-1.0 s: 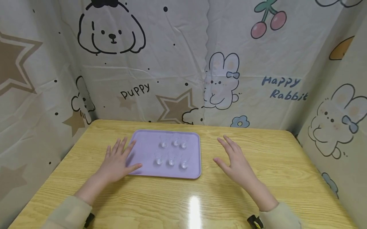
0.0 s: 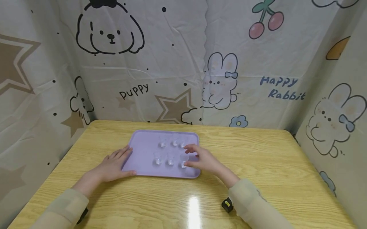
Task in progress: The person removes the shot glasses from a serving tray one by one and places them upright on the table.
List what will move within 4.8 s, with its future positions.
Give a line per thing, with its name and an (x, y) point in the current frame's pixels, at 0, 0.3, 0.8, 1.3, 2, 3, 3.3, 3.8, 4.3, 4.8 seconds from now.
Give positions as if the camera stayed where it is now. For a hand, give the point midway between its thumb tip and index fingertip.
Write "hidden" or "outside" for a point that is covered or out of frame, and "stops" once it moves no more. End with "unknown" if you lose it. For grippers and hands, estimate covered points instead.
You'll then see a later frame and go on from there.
clear shot glass: (183, 162) (183, 161) (185, 161) (193, 157) (210, 143) (216, 139) stops
right hand: (184, 154) (182, 156) (185, 158) (192, 154) (208, 138) (215, 135) (217, 132) (220, 125) (209, 131) (190, 145)

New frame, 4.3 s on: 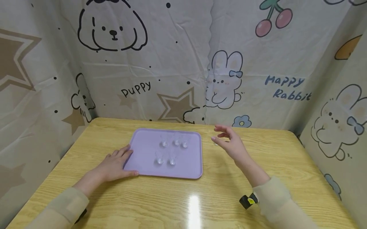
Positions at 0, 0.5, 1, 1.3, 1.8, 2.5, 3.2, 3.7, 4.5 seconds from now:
clear shot glass: (172, 160) (172, 160) (172, 160) (172, 160) (173, 158) (177, 155) (200, 144) (222, 136) (236, 139)
right hand: (212, 131) (193, 145) (178, 152) (175, 153) (171, 155) (174, 153) (197, 142) (219, 134) (233, 133)

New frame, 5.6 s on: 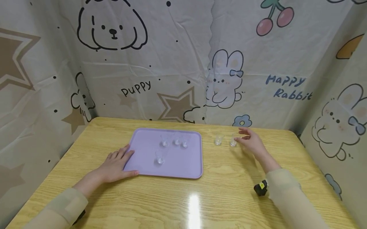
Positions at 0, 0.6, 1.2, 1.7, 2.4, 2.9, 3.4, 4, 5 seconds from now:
clear shot glass: (159, 158) (159, 158) (159, 158) (159, 158) (159, 158) (159, 157) (160, 157) (166, 158) (211, 136)
right hand: (235, 132) (232, 124) (214, 124) (187, 137) (163, 152) (160, 153) (161, 154) (166, 155) (211, 133)

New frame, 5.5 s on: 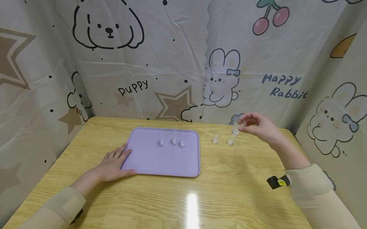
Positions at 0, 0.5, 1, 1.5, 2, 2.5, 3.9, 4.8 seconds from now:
clear shot glass: (238, 127) (251, 131) (248, 137) (246, 142) stops
right hand: (237, 124) (249, 128) (248, 133) (246, 137) (246, 134) (246, 125) (200, 123) (184, 136)

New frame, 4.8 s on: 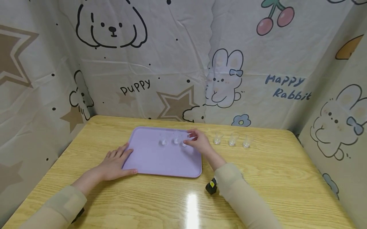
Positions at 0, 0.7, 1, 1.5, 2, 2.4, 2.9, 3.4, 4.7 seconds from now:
clear shot glass: (185, 140) (187, 142) (192, 137) (208, 134) (220, 142) (219, 150) stops
right hand: (185, 136) (187, 136) (192, 133) (205, 129) (218, 138) (217, 145) (217, 147) (218, 143) (194, 125)

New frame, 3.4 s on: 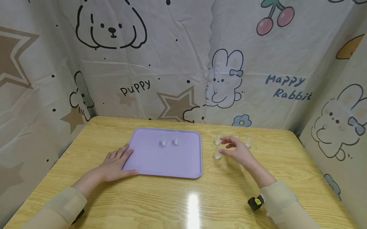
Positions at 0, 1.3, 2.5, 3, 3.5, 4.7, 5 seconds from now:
clear shot glass: (176, 139) (176, 139) (176, 139) (176, 139) (180, 139) (213, 124) (225, 129)
right hand: (218, 144) (194, 125) (178, 134) (177, 136) (179, 135) (211, 122) (224, 126)

